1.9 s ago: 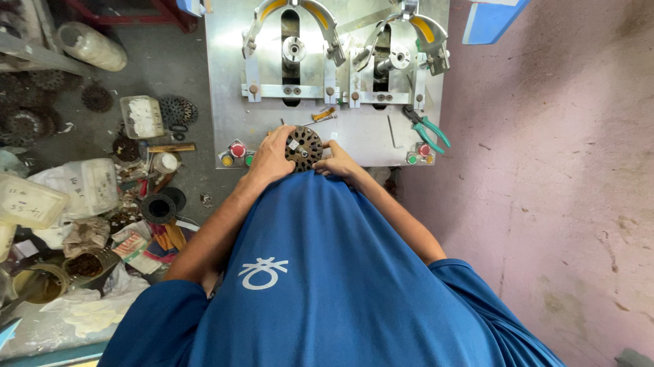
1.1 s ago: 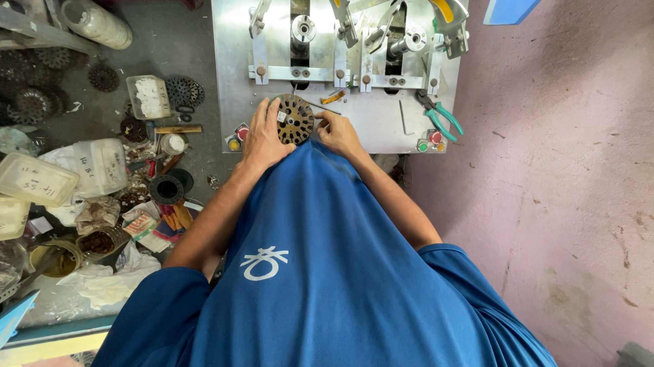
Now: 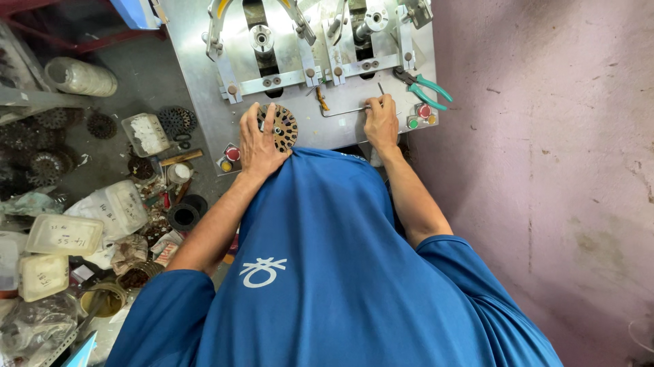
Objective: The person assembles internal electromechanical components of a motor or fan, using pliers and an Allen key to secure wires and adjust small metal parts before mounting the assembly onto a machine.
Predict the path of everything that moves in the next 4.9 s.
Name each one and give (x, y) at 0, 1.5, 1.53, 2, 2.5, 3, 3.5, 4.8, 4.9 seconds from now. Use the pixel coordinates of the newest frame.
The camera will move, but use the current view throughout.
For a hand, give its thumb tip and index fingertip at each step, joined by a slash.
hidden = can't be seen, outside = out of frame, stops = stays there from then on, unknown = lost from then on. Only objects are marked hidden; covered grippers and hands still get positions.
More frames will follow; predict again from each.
round slotted motor stator with shaft: (277, 127) (291, 103) stops
green-handled pliers: (422, 88) (422, 88) (422, 88) (422, 88) (422, 88) (422, 88) (422, 88) (422, 88) outside
small orange-handled screwdriver: (322, 100) (346, 117) (348, 116) (320, 128) (276, 173) hidden hidden hidden hidden
long Allen key: (343, 112) (381, 128) stops
left hand: (291, 152)/(271, 104) (343, 114)/(339, 116) (342, 116)/(338, 119) (316, 131)/(316, 126) (185, 257)/(173, 273) outside (211, 329)/(214, 328) outside outside
right hand: (367, 110)/(366, 104) (355, 117)/(353, 104) (354, 121)/(350, 105) (320, 129)/(328, 125) (278, 170)/(274, 167) (228, 173)/(221, 173) (160, 209)/(160, 205) outside outside

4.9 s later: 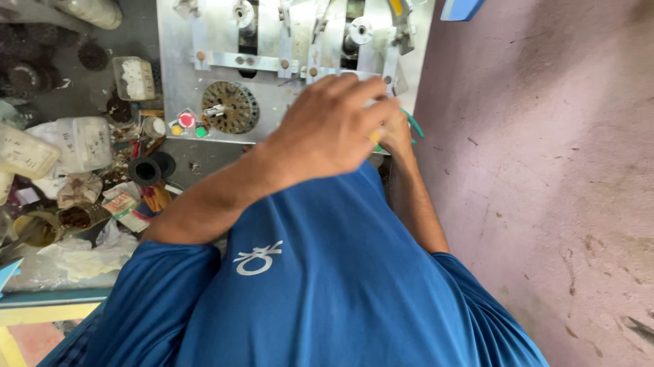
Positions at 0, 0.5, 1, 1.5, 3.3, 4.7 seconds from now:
green-handled pliers: (411, 122) (418, 109) (344, 115) (219, 134) (271, 117) (372, 70)
long Allen key: (158, 244) (158, 244) (158, 244) (158, 244) hidden (295, 94)
left hand: (388, 126)/(396, 104) (346, 146)/(344, 132) (339, 106)/(345, 110) (239, 117)/(236, 131) (291, 106)/(293, 107) (270, 99)/(273, 91)
right hand: (376, 115)/(375, 106) (400, 132)/(410, 115) (372, 122)/(376, 118) (370, 102)/(368, 80) unknown

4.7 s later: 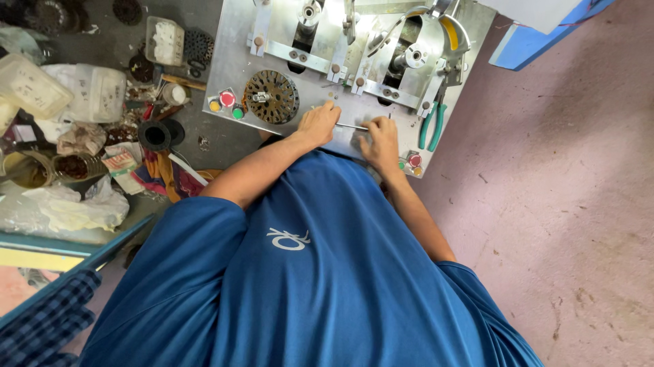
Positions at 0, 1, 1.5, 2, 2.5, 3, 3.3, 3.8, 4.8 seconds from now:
short Allen key: (389, 117) (357, 107) (286, 35) hidden hidden hidden hidden hidden hidden
left hand: (329, 126)/(335, 120) outside outside (234, 28)/(236, 19) (236, 88)/(238, 87) (239, 97)/(243, 92) (233, 31)/(242, 21) outside outside
right hand: (363, 138)/(366, 126) (370, 126)/(375, 127) (329, 59)/(330, 52) outside outside outside outside outside outside

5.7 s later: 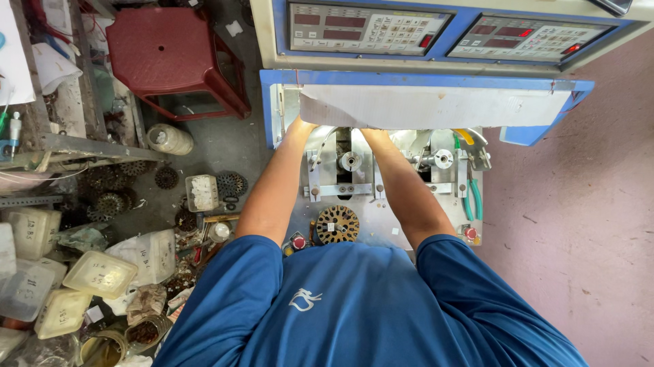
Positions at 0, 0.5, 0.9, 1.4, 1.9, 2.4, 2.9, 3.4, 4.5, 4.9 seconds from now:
left hand: (339, 108)/(339, 102) (340, 108)/(340, 101) (342, 109)/(343, 103) (342, 110)/(342, 104) (342, 110)/(342, 104) (342, 107)/(341, 101) (339, 96)/(336, 91) (326, 120)/(323, 116) (282, 204)/(280, 198) outside
right hand: (357, 102)/(358, 94) (356, 102)/(359, 95) (356, 103)/(358, 95) (357, 103)/(359, 96) (357, 104)/(360, 98) (358, 104)/(360, 99) (358, 105)/(360, 100) (365, 114)/(367, 109) (331, 158)/(336, 163) (373, 97)/(378, 103)

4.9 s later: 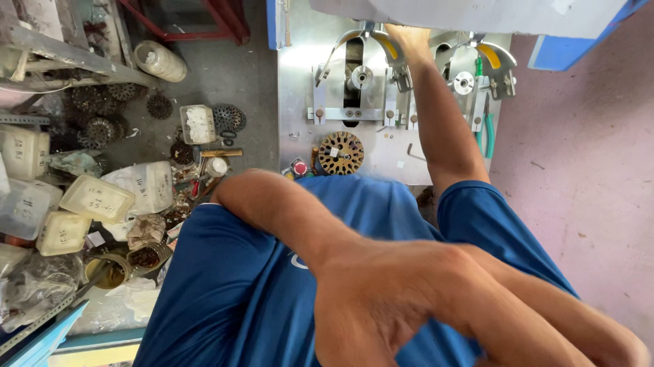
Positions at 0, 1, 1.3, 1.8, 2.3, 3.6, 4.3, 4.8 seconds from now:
short Allen key: hidden hidden hidden hidden hidden (443, 150) (468, 148) (463, 146)
round steel fixture: hidden hidden hidden hidden hidden (437, 157) (449, 151) (456, 163)
left hand: (392, 335)/(386, 331) (392, 283)/(397, 275) (360, 75)/(358, 97) outside (340, 1)/outside (445, 147)/(421, 156) (439, 155)/(428, 155) (456, 180)/(447, 142)
right hand: (387, 9)/(392, 17) (364, 13)/(372, 15) (368, 3)/(377, 4) (369, 8)/(378, 7) (375, 14)/(383, 15) (440, 144)/(435, 169) (474, 154)/(470, 144) (463, 154)/(462, 147)

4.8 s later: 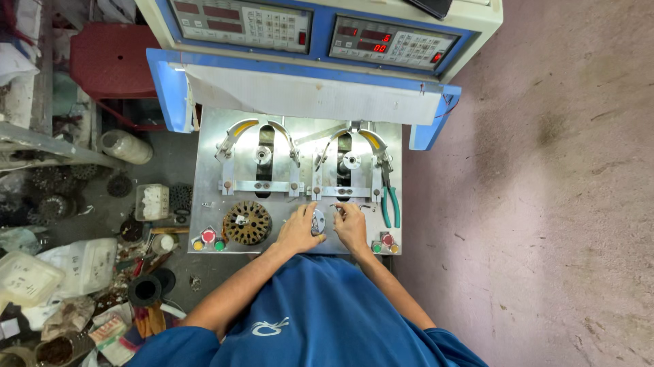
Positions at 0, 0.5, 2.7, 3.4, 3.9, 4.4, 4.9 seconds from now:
round slotted motor stator with shaft: (247, 222) (247, 222) (247, 222) (247, 222) (259, 219) (274, 241) (287, 216)
short Allen key: (335, 207) (332, 222) (332, 222) (332, 222) (332, 222) hidden hidden
round steel fixture: (317, 221) (309, 222) (302, 204) (264, 248) stops
round steel fixture with tapered head: hidden hidden outside (333, 201) (311, 251) (291, 250) (300, 228)
left hand: (324, 239)/(314, 202) (316, 233)/(312, 204) (302, 202)/(309, 181) (249, 212)/(237, 190) (244, 211)/(235, 207) (248, 235)/(249, 215) (270, 206)/(260, 200)
right hand: (334, 214)/(335, 208) (329, 192)/(335, 185) outside (347, 196)/(338, 183) (313, 244)/(317, 232) (288, 256)/(295, 233) (293, 234)/(304, 207)

